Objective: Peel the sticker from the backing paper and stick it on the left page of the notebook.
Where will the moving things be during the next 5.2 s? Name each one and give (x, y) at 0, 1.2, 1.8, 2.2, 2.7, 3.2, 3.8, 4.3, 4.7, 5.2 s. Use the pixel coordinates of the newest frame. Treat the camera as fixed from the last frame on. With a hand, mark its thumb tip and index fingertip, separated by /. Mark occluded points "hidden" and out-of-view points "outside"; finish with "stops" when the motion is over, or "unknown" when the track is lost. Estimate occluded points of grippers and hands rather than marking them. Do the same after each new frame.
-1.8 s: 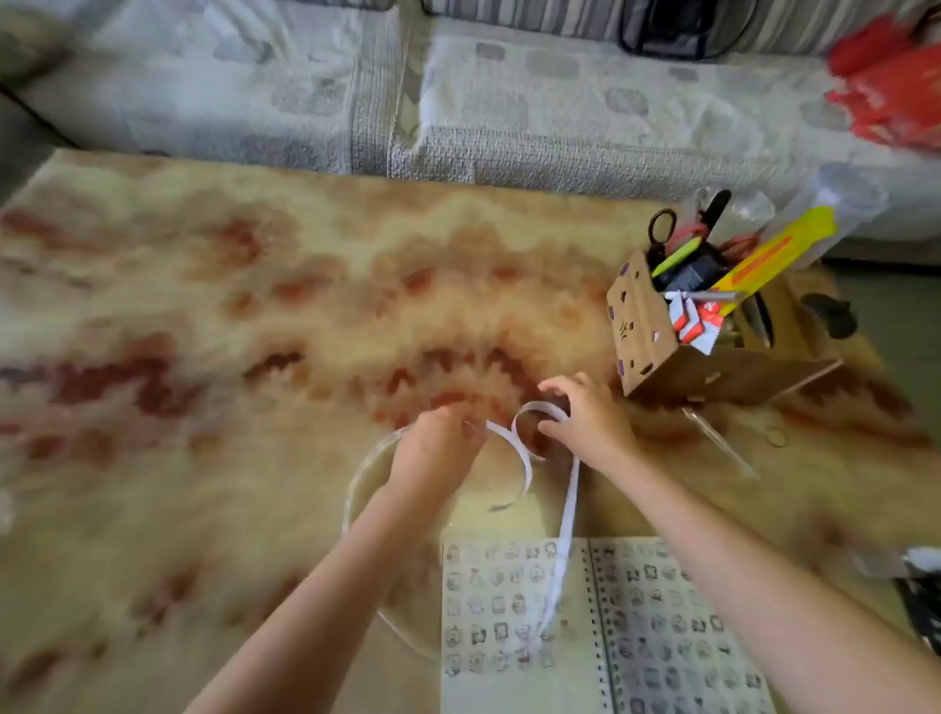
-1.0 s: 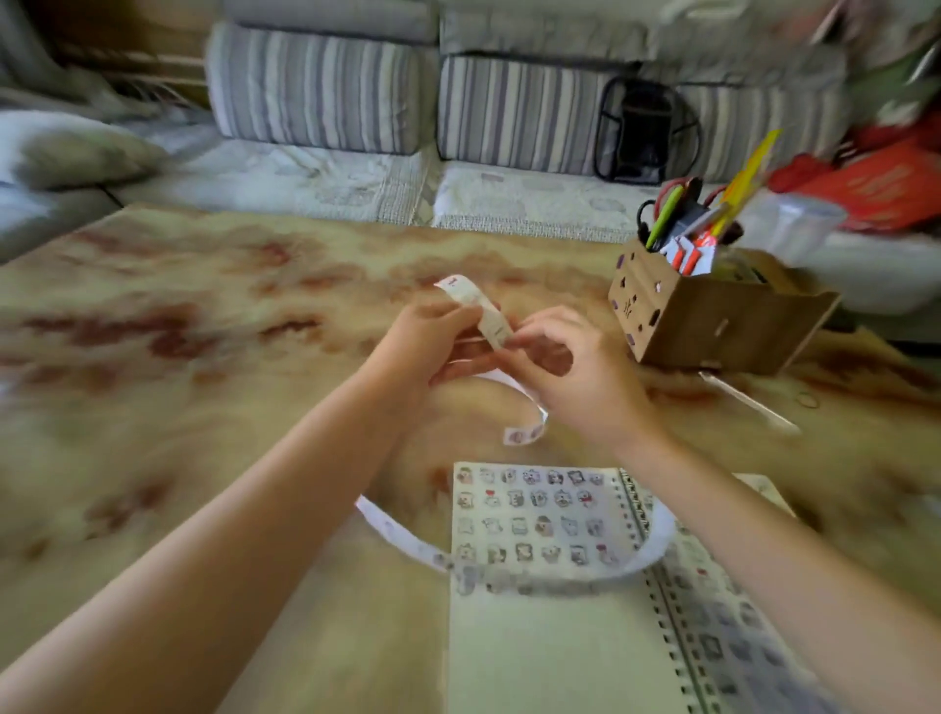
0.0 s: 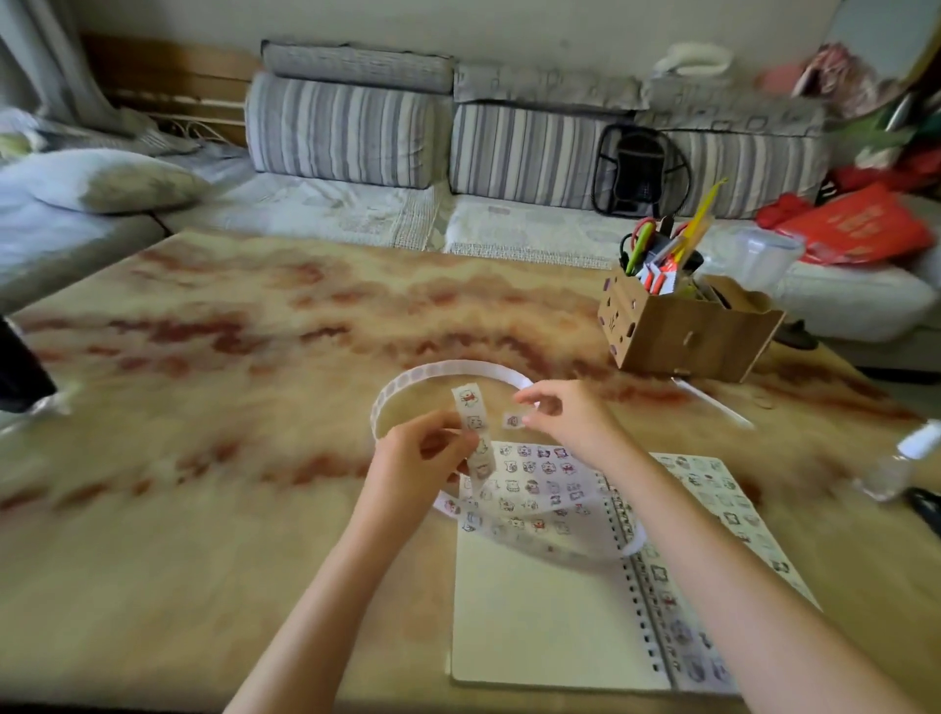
long white sticker backing strip: (448, 505) (470, 511) (477, 517) (478, 515) (478, 517) (483, 522) (483, 524) (481, 524) (477, 527) (423, 527)
round cartoon sticker with red accents: (469, 397) (501, 440) (517, 445) (521, 443) (529, 436) (528, 438) (526, 438) (524, 439) (588, 455) (587, 517)
left hand: (471, 438)/(478, 439) (505, 456)/(506, 449) (517, 460)/(519, 442) (521, 455)/(526, 445) (512, 453)/(524, 444) (514, 457)/(527, 448) (514, 447)/(525, 441) (508, 453)/(515, 449) (500, 474)/(507, 472) (453, 478)/(461, 471)
right hand: (519, 414)/(510, 400) (510, 442)/(505, 436) (527, 432)/(534, 444) (532, 435)/(536, 456) (531, 452)/(521, 459) (530, 449)/(519, 453) (525, 448)/(519, 457) (527, 449)/(523, 453) (590, 456)/(590, 462) (583, 514)/(591, 521)

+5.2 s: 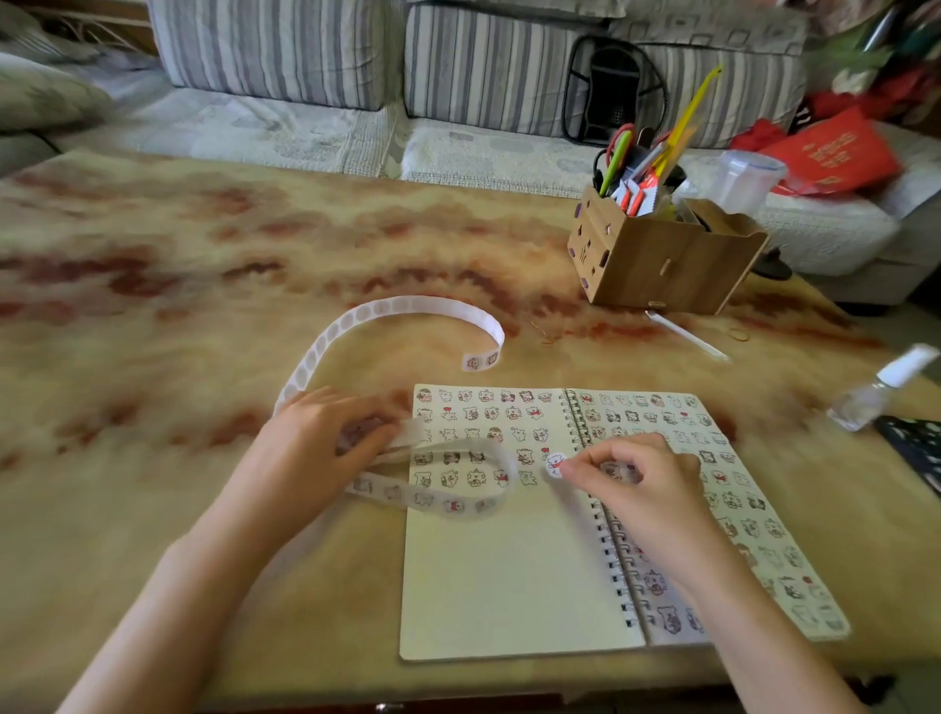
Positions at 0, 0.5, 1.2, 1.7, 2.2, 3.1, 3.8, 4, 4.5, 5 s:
long white sticker backing strip: (368, 487) (369, 506) (373, 510) (372, 512) (370, 513) (339, 505) (296, 547) (303, 558) stops
round outline cartoon sticker: hidden hidden hidden hidden hidden hidden (349, 382) (388, 395) (399, 386) (404, 390)
round pale cartoon sticker: hidden hidden hidden hidden hidden hidden (336, 413) (378, 431) (406, 420) (412, 423)
left hand: (402, 430)/(411, 421) (409, 424)/(419, 411) (418, 434)/(424, 426) (420, 438)/(425, 436) (421, 439)/(424, 440) (383, 372)/(393, 381) (353, 339)/(355, 344) (395, 356)/(395, 363) (389, 364)/(404, 378) (390, 368)/(408, 380)
right hand: (551, 462)/(560, 470) (549, 472)/(563, 490) (556, 467)/(568, 487) (549, 469)/(575, 469) (570, 455)/(577, 447) (474, 447)/(484, 417) (408, 388)/(401, 372) (399, 375)/(397, 364) (405, 383)/(402, 371) (413, 386)/(406, 381)

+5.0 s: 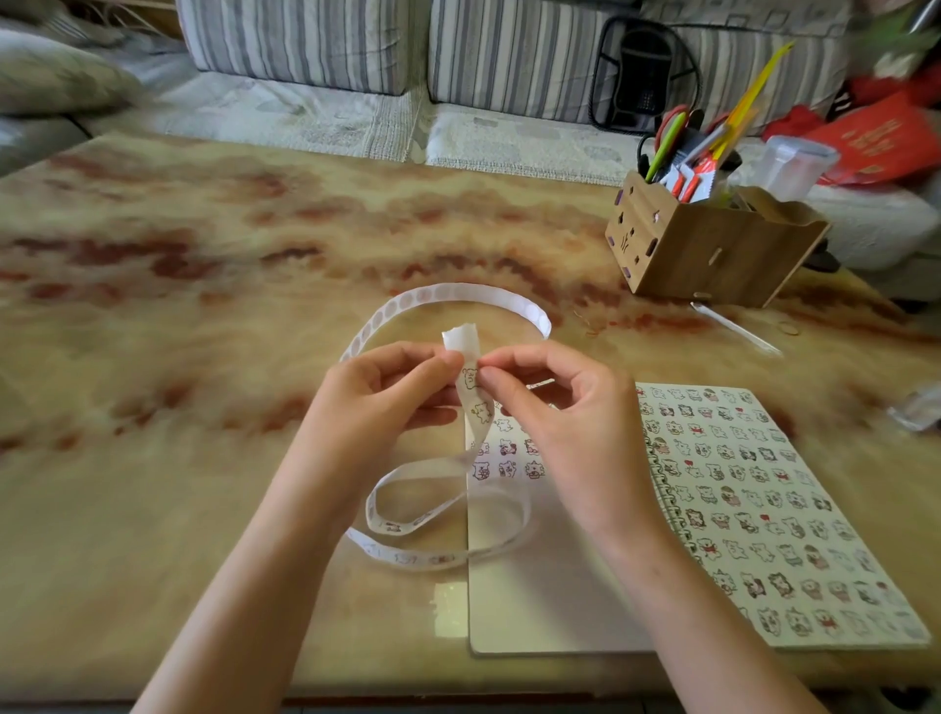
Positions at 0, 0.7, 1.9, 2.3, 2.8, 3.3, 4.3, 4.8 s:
long white sticker backing strip: (370, 548) (371, 550) (362, 566) stops
round outline cartoon sticker: (470, 378) (478, 406) (489, 488) (487, 490) stops
round pale cartoon sticker: (479, 412) (481, 438) hidden hidden hidden hidden hidden hidden
left hand: (456, 355)/(474, 369) (472, 379)/(475, 388) (432, 416)/(434, 426) stops
right hand: (480, 374)/(475, 369) (480, 399)/(484, 401) (488, 477)/(495, 487) (488, 477)/(491, 490) (486, 481)/(490, 494) (490, 480)/(491, 492) (493, 469)/(513, 452) (476, 470)/(508, 461)

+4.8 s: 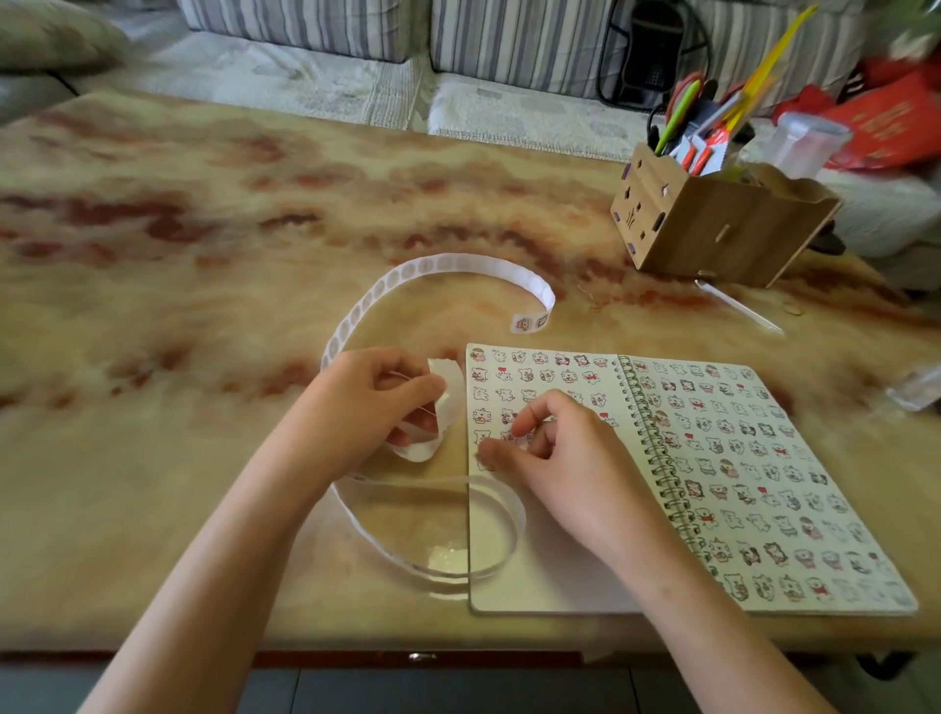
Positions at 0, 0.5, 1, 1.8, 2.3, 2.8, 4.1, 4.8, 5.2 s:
long white sticker backing strip: (357, 526) (357, 526) (354, 533) (347, 539) (347, 540) (345, 542) (348, 551) stops
round pale cartoon sticker: hidden (458, 396) (455, 392) (462, 390) (459, 401) (512, 422) (512, 464) stops
left hand: (440, 380)/(441, 394) (440, 345)/(448, 356) (443, 331)/(456, 352) (459, 359)/(472, 382) (456, 367)/(465, 391) (440, 364)/(446, 388) stops
right hand: (478, 437)/(510, 430) (489, 422)/(503, 423) (460, 395)/(466, 380) (470, 385)/(469, 376) (465, 397)/(469, 396) (517, 419)/(520, 422) (515, 454)/(514, 458) (514, 452)/(515, 458) (506, 452)/(531, 424)

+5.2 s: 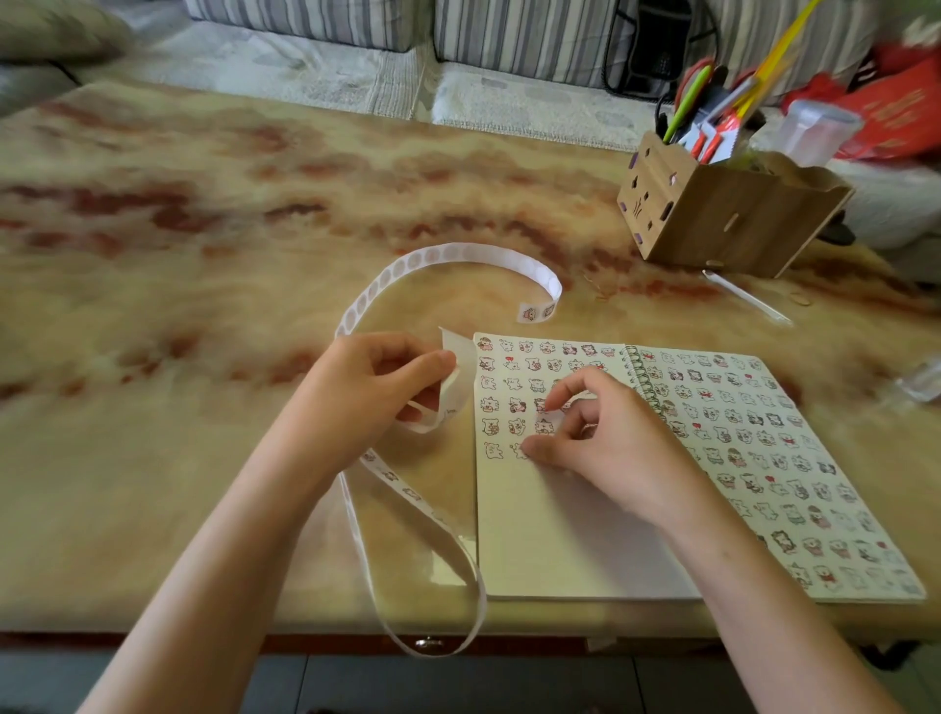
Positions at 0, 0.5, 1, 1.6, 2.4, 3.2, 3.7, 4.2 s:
round cartoon cat sticker: hidden hidden (453, 385) (469, 372) (482, 372) (510, 371) (550, 453) (550, 453)
left hand: (451, 354)/(457, 380) (451, 353)/(457, 374) (441, 325)/(454, 347) (462, 305)/(476, 330) (478, 345)/(485, 365) (455, 348)/(464, 369) stops
right hand: (513, 441)/(538, 413) (508, 428)/(537, 419) (525, 410)/(534, 414) (476, 375)/(490, 359) (485, 374)/(488, 359) (517, 374)/(520, 372) (548, 444)/(551, 447) (549, 440)/(550, 444)

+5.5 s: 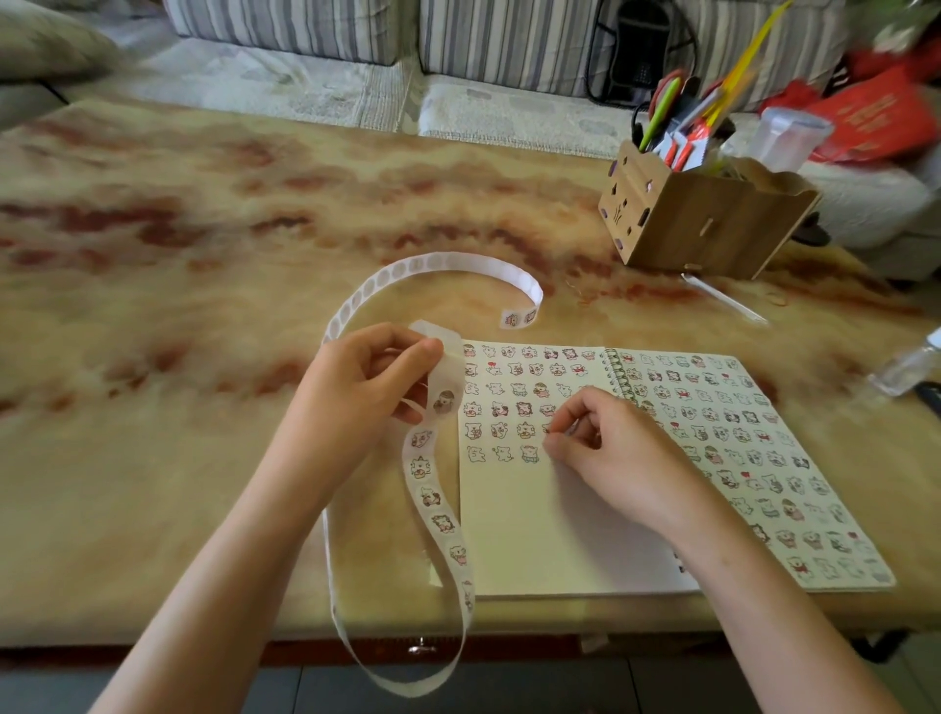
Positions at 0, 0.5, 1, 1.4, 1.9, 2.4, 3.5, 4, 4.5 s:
round dark red cartoon sticker: (444, 400) (464, 404) (467, 399) (473, 393) (475, 398) (474, 404) (561, 449) (557, 454) (555, 455)
left hand: (436, 343)/(446, 364) (455, 346)/(461, 361) (450, 340)/(466, 367) (469, 372)/(476, 391) (470, 377)/(478, 392) (479, 377)/(482, 402) (458, 396)/(461, 418) (455, 404)/(458, 422) (455, 405)/(458, 423)
right hand: (541, 434)/(548, 434) (467, 398)/(483, 377) (469, 406)/(475, 391) (476, 402)/(482, 387) (475, 400)/(481, 384) (470, 407)/(482, 399) (559, 443)/(562, 443) (551, 448)/(557, 452) (550, 447)/(558, 452)

